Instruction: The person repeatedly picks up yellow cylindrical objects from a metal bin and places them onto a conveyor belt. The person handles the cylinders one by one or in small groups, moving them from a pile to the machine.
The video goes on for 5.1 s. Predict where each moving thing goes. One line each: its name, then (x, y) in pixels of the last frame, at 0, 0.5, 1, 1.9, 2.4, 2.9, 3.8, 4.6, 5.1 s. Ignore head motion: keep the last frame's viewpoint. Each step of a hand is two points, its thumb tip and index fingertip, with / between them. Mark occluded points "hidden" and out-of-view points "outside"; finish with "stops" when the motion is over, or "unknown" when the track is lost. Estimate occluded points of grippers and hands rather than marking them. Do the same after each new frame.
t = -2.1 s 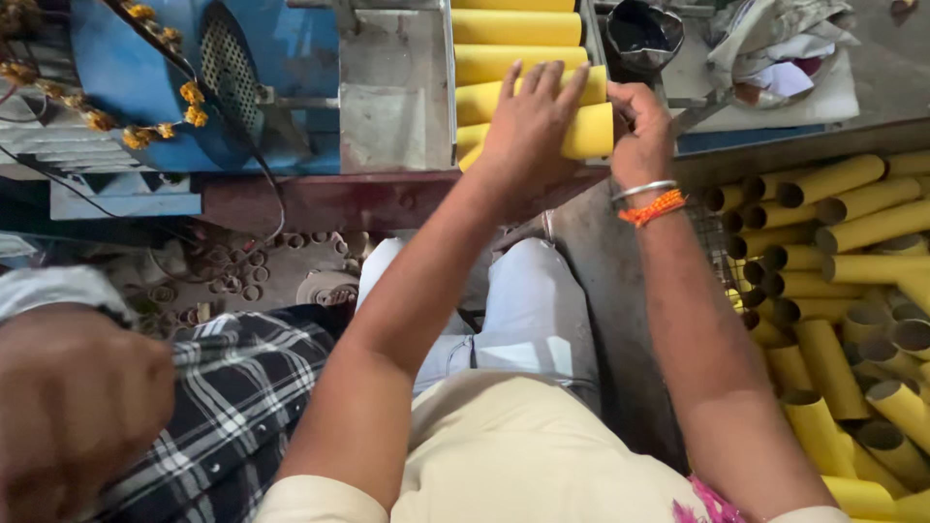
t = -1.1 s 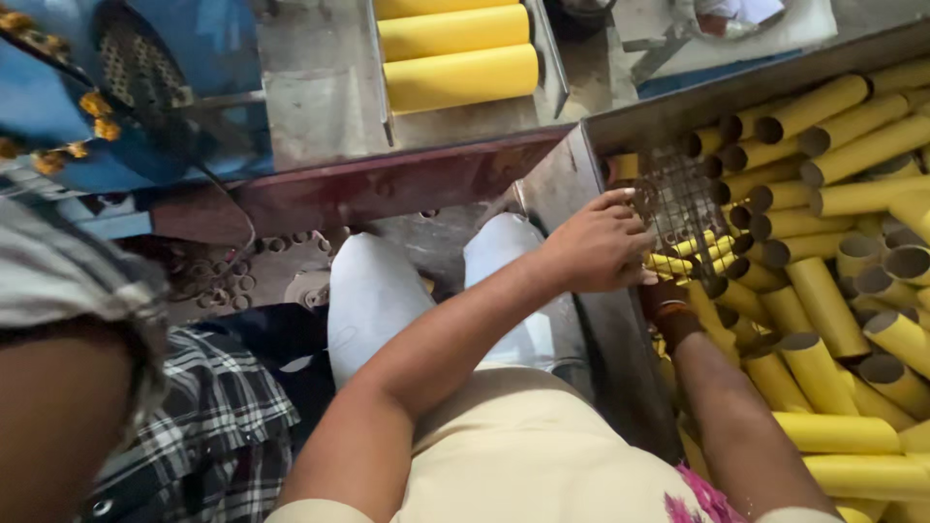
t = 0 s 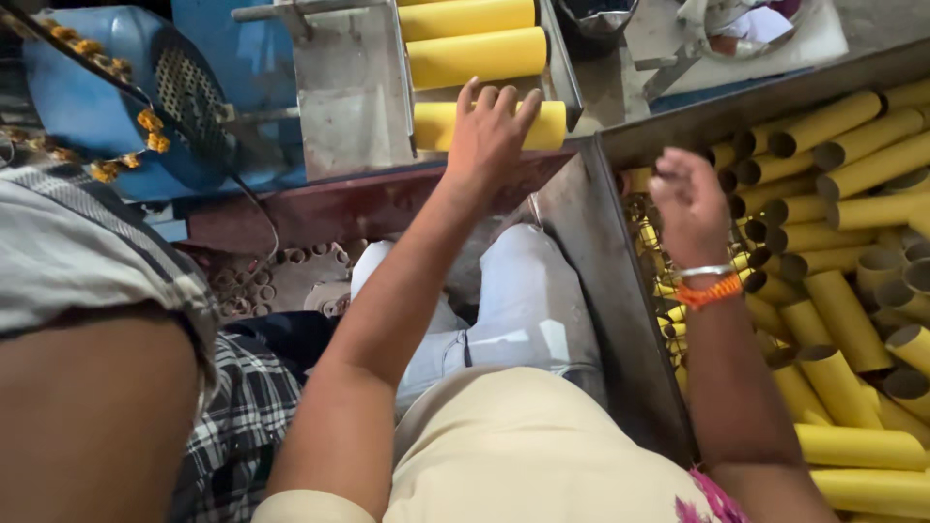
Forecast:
yellow cardboard tube: (488, 126) outside stops
yellow cardboard tube: hidden hidden hidden (468, 116) outside stops
left hand: (537, 145)/(537, 87) (580, 157)/(584, 103) (596, 198)/(609, 147) (505, 132)/(518, 68) (680, 299)/(684, 264) (663, 282)/(658, 265) (651, 285)/(645, 268) (656, 281)/(646, 269) (659, 283)/(659, 265)
right hand: (656, 186)/(668, 159) (658, 366)/(660, 344) (697, 336)/(696, 305) (662, 275)/(666, 247) (643, 317)/(643, 293) (634, 317)/(635, 293) (666, 324)/(669, 300) (660, 338)/(663, 313) (689, 315)/(688, 304)

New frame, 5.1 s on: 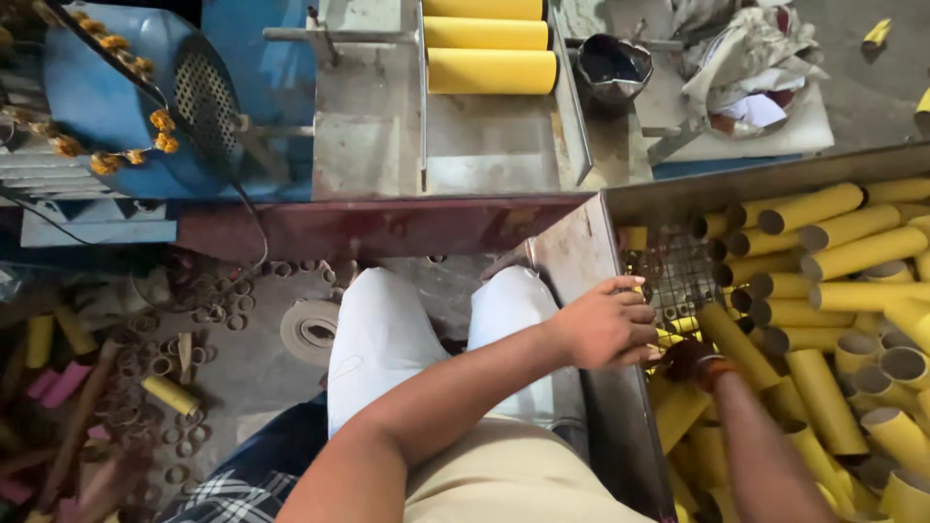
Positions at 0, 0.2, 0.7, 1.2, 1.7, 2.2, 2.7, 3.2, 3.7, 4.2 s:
pair of yellow tubes: hidden (723, 314) (499, 110) (490, 42) stops
pair of yellow tubes: hidden hidden hidden hidden hidden hidden (795, 263) (498, 130) (493, 59) (493, 59)
left hand: (651, 356)/(651, 338) (664, 335)/(678, 280) (521, 172)/(536, 55) (625, 179)/(635, 105) (682, 311)/(690, 278) (680, 314)/(680, 289) (727, 293)/(733, 203) (502, 193)/(508, 79) (672, 320)/(693, 252) (672, 331)/(680, 272)
right hand: (668, 378)/(667, 366) (770, 287)/(757, 274) (572, 93)/(568, 76) (748, 315)/(755, 307) (656, 348)/(654, 341) (651, 318)/(649, 305) (853, 286)/(849, 267) (564, 123)/(569, 106) (657, 353)/(665, 347) (674, 352)/(684, 331)

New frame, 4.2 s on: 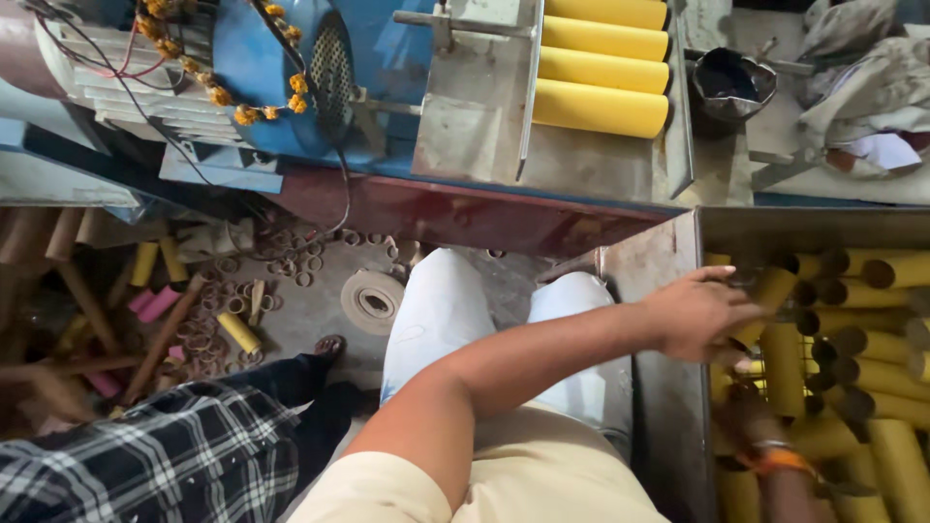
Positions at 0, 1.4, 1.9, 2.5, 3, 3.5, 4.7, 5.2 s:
pair of yellow tubes: hidden (819, 319) (819, 319) (763, 288) outside (597, 119) (594, 42) (594, 42)
left hand: (748, 368)/(769, 309) (737, 357)/(769, 317) (736, 350)/(753, 320) (750, 351)/(749, 329) (777, 346)/(807, 273) (578, 191)/(609, 84) (736, 374)/(754, 345) (744, 358)/(737, 339)
right hand: (743, 391)/(758, 371) (716, 387)/(742, 384) (766, 340)/(805, 355) (700, 314)/(720, 310) outside (636, 126)/(643, 118) (714, 372)/(715, 346) (714, 349)/(710, 345)

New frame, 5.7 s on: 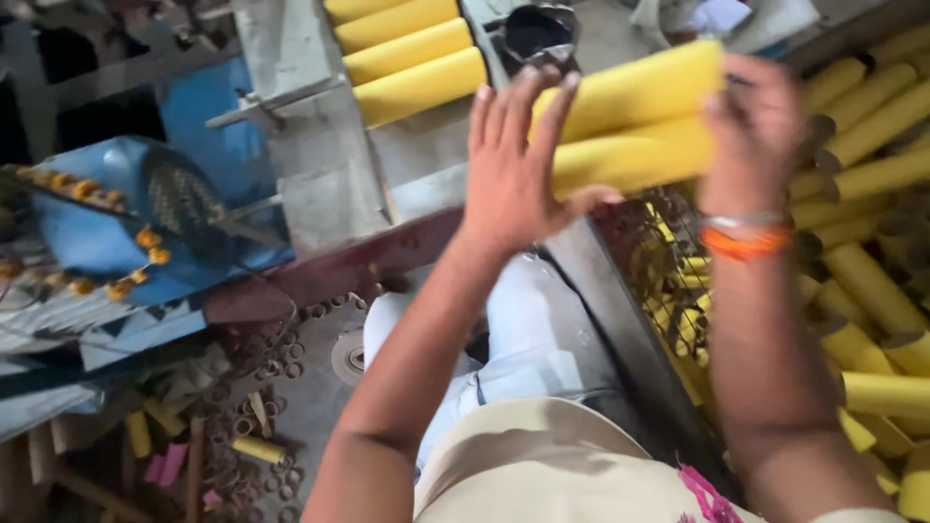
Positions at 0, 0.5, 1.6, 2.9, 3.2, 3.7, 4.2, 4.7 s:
pair of yellow tubes: (628, 123) (450, 141) (401, 57) stops
pair of yellow tubes: hidden hidden hidden (623, 134) (433, 165) (415, 153) (419, 102) (419, 102)
left hand: (603, 195)/(560, 93) (469, 202)/(441, 101) (670, 271)/(664, 238) (628, 238)/(628, 117) (478, 207)/(437, 105) (517, 172)/(505, 101) (651, 305)/(663, 256) (675, 298)/(667, 264)
right hand: (708, 100)/(730, 71) (586, 163)/(595, 141) (702, 251)/(714, 209) (707, 122)/(746, 79) (475, 146)/(468, 124) (673, 293)/(674, 273) (715, 332)/(728, 318) (689, 322)/(698, 286)

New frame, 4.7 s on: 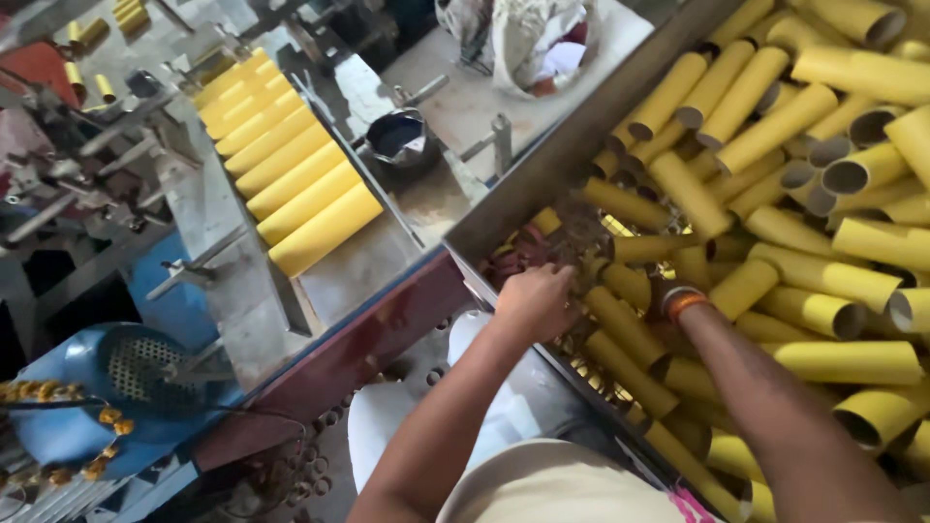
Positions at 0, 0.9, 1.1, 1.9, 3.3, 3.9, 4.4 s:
yellow cardboard tube: hidden (352, 296) (344, 296) (220, 256) stops
yellow cardboard tube: hidden hidden hidden (503, 265) (255, 144) stops
yellow cardboard tube: hidden hidden hidden hidden (504, 291) (353, 261) (266, 163)
left hand: (583, 310)/(569, 280) (410, 285)/(394, 241) (393, 294)/(379, 248) (505, 291)/(509, 241) (494, 303)/(505, 256) (348, 288)/(315, 249) (521, 299)/(499, 239)
right hand: (642, 317)/(643, 279) (629, 368)/(625, 331) (619, 366)/(639, 312) (511, 311)/(509, 259) (527, 325)/(516, 272) (623, 348)/(627, 313) (604, 318)/(625, 276)

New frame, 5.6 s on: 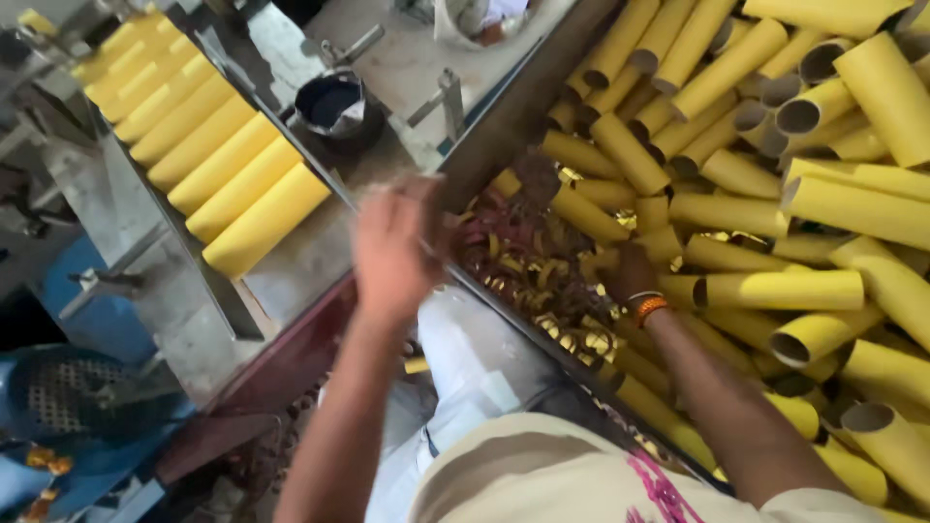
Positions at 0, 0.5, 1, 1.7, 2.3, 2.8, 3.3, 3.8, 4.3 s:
pair of yellow tubes: hidden hidden hidden (511, 154) (278, 205) (244, 189) stops
yellow cardboard tube: hidden hidden hidden hidden hidden (589, 162) (589, 162) (564, 175) (606, 184)
left hand: (445, 226)/(430, 186) (554, 244)/(539, 227) (554, 242)/(539, 231) (512, 269)/(449, 189) (326, 243)/(267, 169) (422, 205)/(401, 146) (524, 240)/(521, 210) (517, 234)/(518, 215) (525, 229)/(508, 222)
right hand: (599, 265)/(614, 240) (568, 216)/(561, 208) (583, 213)/(587, 205) (616, 96)/(622, 80) (304, 165)/(301, 162) (576, 239)/(587, 223) (611, 186)/(634, 186) (593, 131)/(594, 128) (621, 161)/(626, 151)

